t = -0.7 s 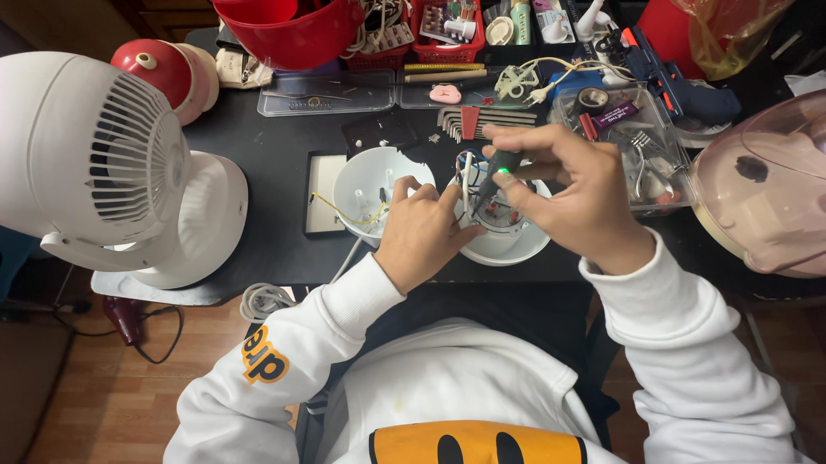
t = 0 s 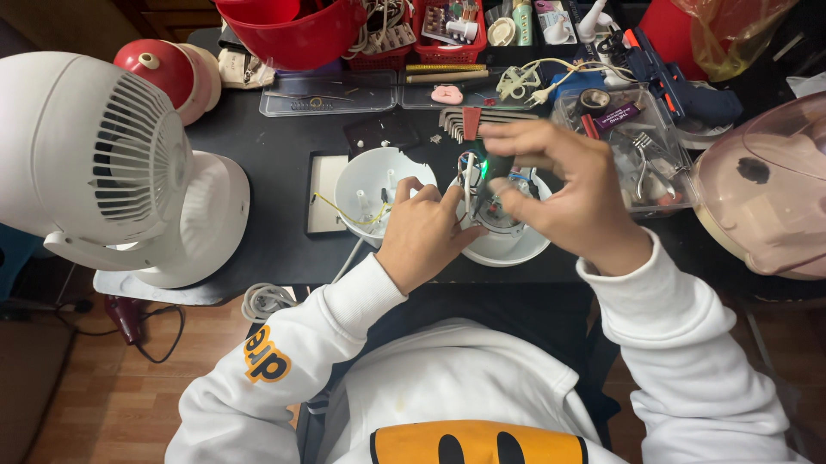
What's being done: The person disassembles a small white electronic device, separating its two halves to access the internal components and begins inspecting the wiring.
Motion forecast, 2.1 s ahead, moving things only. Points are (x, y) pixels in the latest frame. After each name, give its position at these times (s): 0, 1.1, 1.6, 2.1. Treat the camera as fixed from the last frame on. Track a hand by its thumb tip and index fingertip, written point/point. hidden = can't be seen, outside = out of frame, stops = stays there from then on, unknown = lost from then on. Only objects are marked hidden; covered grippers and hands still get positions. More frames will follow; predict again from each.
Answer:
right hand: (490, 182)/(490, 149) (509, 177)/(510, 155) (485, 180)/(502, 158) (484, 187)/(501, 157)

